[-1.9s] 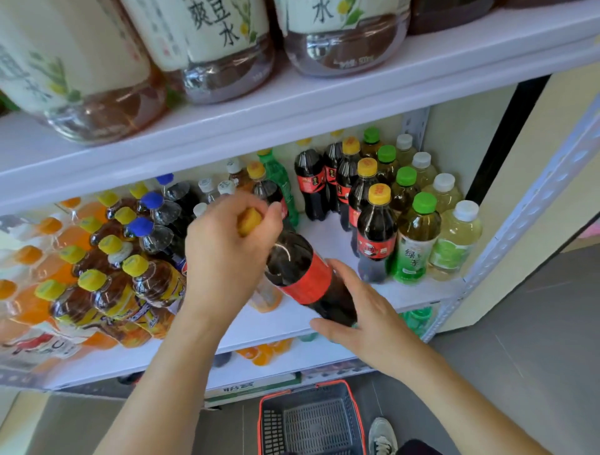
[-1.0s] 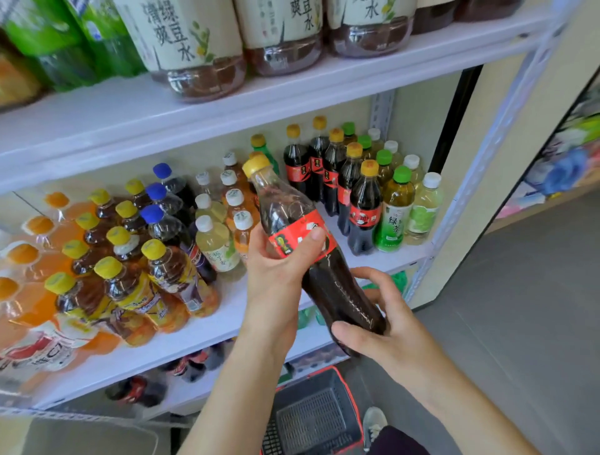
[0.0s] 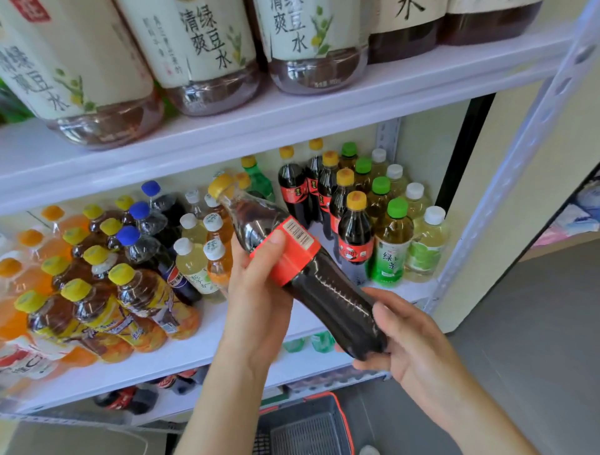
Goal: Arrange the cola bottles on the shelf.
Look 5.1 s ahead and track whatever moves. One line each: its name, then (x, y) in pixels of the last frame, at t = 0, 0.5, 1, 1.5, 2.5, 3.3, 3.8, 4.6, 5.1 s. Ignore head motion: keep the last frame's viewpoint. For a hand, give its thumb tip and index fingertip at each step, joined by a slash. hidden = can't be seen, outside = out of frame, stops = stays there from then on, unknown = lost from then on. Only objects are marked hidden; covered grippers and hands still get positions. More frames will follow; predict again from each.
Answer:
cola bottle with yellow cap and red label: (302, 267) (303, 270) (305, 274) (289, 269) (288, 238) (311, 201) (297, 199) stops
cola bottle with yellow cap and Coca-Cola lettering: (244, 182) (244, 182) (244, 182) (244, 182) (244, 182) (244, 182) (268, 224) (293, 301) (280, 320)
left hand: (282, 237)/(279, 223) (293, 235)/(274, 208) (279, 217)/(284, 216) (284, 243)/(284, 208) (292, 214)/(277, 216) (310, 177)/(296, 163) (259, 202)/(258, 187) (248, 202)/(260, 219) (251, 240)/(298, 229)
right hand: (366, 310)/(344, 297) (372, 305)/(337, 311) (362, 306)/(326, 321) (326, 347)/(318, 310) (350, 272)/(348, 253) (365, 225)/(356, 197) (371, 229)/(363, 203) (321, 310)/(310, 323) (317, 309)/(275, 353)

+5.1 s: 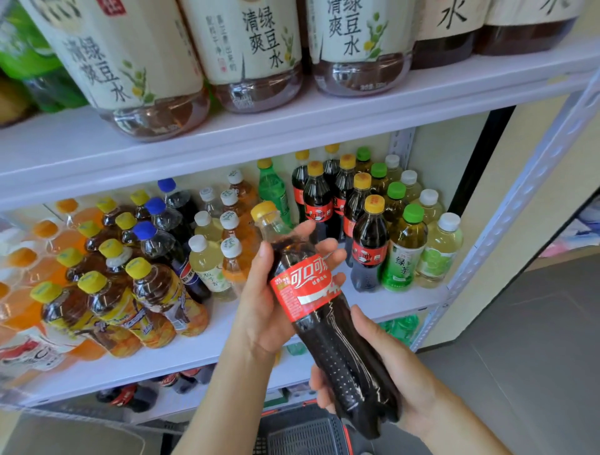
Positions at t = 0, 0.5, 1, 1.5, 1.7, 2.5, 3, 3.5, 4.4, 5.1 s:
cola bottle with yellow cap and Coca-Cola lettering: (321, 314) (300, 287) (304, 284) (307, 267) (319, 263) (316, 264) (311, 259) (326, 275) (323, 271) (328, 230)
left hand: (283, 236)/(323, 228) (262, 221)/(278, 223) (253, 220)/(278, 207) (291, 233)/(287, 204) (303, 235)/(288, 193) (309, 244)/(275, 195) (316, 240)/(265, 189) (324, 236)/(296, 219) (277, 208)/(282, 215) (329, 197)/(312, 187)
right hand: (345, 307)/(299, 350) (339, 365)/(352, 297) (369, 306)/(318, 339) (378, 296)/(332, 312) (383, 293)/(342, 329) (381, 299)/(325, 325) (364, 324)/(357, 296) (348, 346)/(371, 298) (344, 337)/(365, 290) (383, 229)/(383, 201)

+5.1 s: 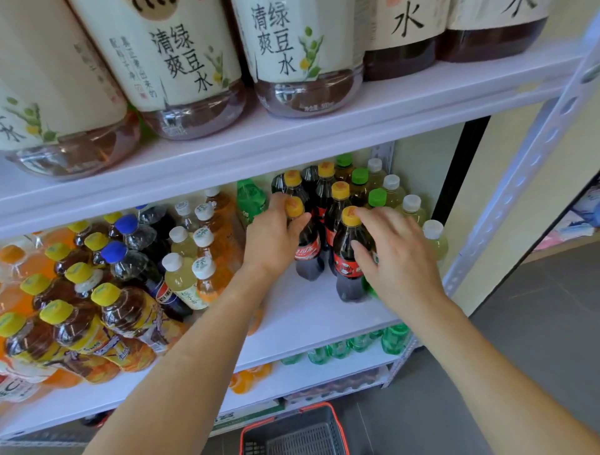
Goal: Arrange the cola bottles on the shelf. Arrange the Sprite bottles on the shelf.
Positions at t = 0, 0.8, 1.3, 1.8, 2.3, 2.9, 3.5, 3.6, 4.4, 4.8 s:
green Sprite bottle: (251, 199) (265, 229) (267, 260) (283, 365) (310, 362) (308, 331) (322, 323) (323, 319) (327, 312) (319, 322)
left hand: (305, 209)/(288, 199) (258, 189)/(251, 181) (269, 233)/(265, 231) (205, 248)/(215, 261) (223, 277)/(249, 285) (213, 273)/(224, 284) (220, 262)/(235, 288) (221, 264)/(234, 285) (231, 264)/(239, 284) (228, 267)/(238, 271)
right hand: (361, 243)/(360, 214) (364, 252)/(367, 220) (352, 304)/(347, 277) (362, 347)/(310, 378) (396, 387)/(372, 363) (382, 370)/(380, 325) (412, 332)/(404, 303) (410, 338)/(402, 299) (399, 331)/(402, 292) (390, 344)/(383, 308)

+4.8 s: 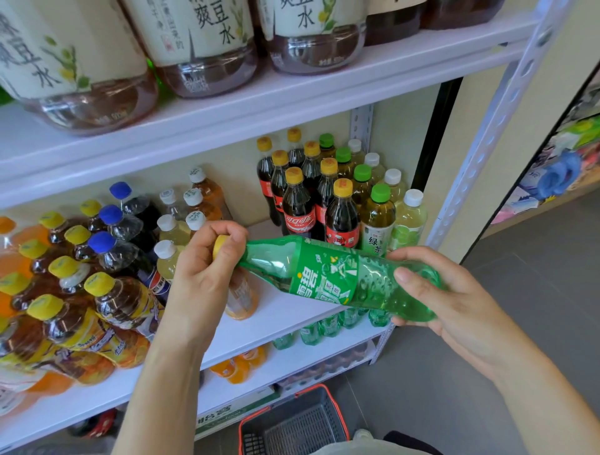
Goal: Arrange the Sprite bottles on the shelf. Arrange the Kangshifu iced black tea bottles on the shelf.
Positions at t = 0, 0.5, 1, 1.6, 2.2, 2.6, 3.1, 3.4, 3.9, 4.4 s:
green Sprite bottle: (330, 275) (325, 273) (314, 278) (317, 272) (292, 261) (315, 239) (309, 232) stops
orange-labelled Kangshifu tea bottle with white cap: (238, 293) (238, 293) (238, 293) (238, 293) (238, 293) (238, 293) (238, 293) (238, 293) (237, 318) (198, 358)
left hand: (239, 232)/(247, 238) (231, 222)/(240, 241) (229, 219)/(241, 226) (247, 225)/(251, 234) (301, 226)/(280, 218) (326, 204)/(306, 193) (249, 231)/(256, 222) (226, 267)/(211, 245) (161, 257)/(161, 277) (132, 346)/(179, 286)
right hand: (399, 280)/(383, 261) (375, 321)/(380, 237) (374, 313)/(358, 281) (355, 317)/(357, 263) (366, 227)/(364, 198) (339, 216)/(339, 177) (354, 215)/(351, 182) (335, 251)/(326, 229) (296, 308)/(259, 341) (273, 359)/(219, 417)

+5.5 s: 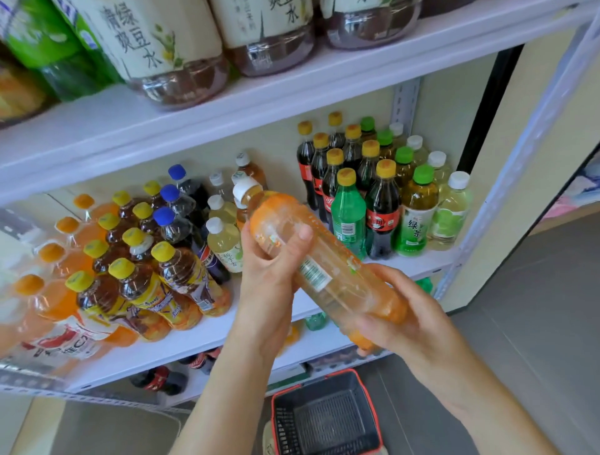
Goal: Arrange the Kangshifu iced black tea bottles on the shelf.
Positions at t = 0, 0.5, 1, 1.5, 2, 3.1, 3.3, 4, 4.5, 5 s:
orange-labelled Kangshifu tea bottle with white cap: (321, 265) (332, 255) (325, 249) (316, 258) (319, 280) (292, 183) (287, 183) stops
orange-labelled Kangshifu tea bottle with white cap: (243, 216) (243, 216) (243, 216) (243, 216) (243, 216) (243, 216) (243, 216) (273, 256) (306, 309) (302, 304)
left hand: (311, 230)/(285, 208) (308, 232)/(287, 201) (284, 207)/(290, 194) (288, 209)/(292, 195) (286, 212)/(283, 220) (284, 157)/(284, 154) (277, 163)/(279, 155) (260, 219)/(260, 218) (231, 217)/(251, 244) (218, 249)/(229, 261)
right hand: (353, 319)/(352, 270) (385, 269)/(330, 289) (364, 269)/(322, 287) (344, 312)/(334, 284) (338, 327)/(325, 293) (341, 212)/(342, 167) (341, 216)/(345, 170) (328, 274)/(334, 256) (363, 292)/(347, 326) (362, 299)/(351, 297)

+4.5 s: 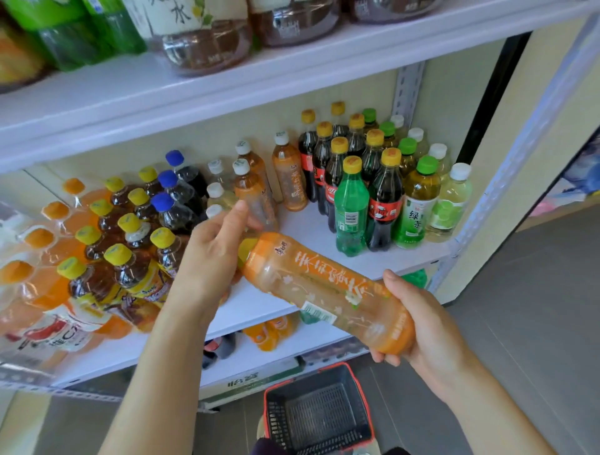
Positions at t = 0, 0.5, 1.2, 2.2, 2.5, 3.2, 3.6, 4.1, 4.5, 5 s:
orange-labelled Kangshifu tea bottle with white cap: (323, 291) (319, 287) (325, 280) (319, 279) (325, 275) (325, 274) (339, 267) (331, 258) (340, 256) (329, 248)
left hand: (243, 198)/(262, 228) (228, 232)/(240, 244) (228, 226)/(252, 242) (228, 218)/(242, 246) (238, 221)/(247, 245) (238, 226)/(261, 235) (259, 221)/(269, 251) (250, 209)/(268, 225) (252, 217)/(267, 238) (254, 214)/(265, 236)
right hand: (378, 275)/(360, 310) (382, 280)/(364, 281) (390, 277)/(382, 251) (371, 296)/(377, 254) (368, 309)/(386, 246) (383, 261)/(369, 257) (398, 264)/(390, 236) (393, 246)/(385, 249) (396, 256)/(392, 235) (372, 258)/(374, 234)

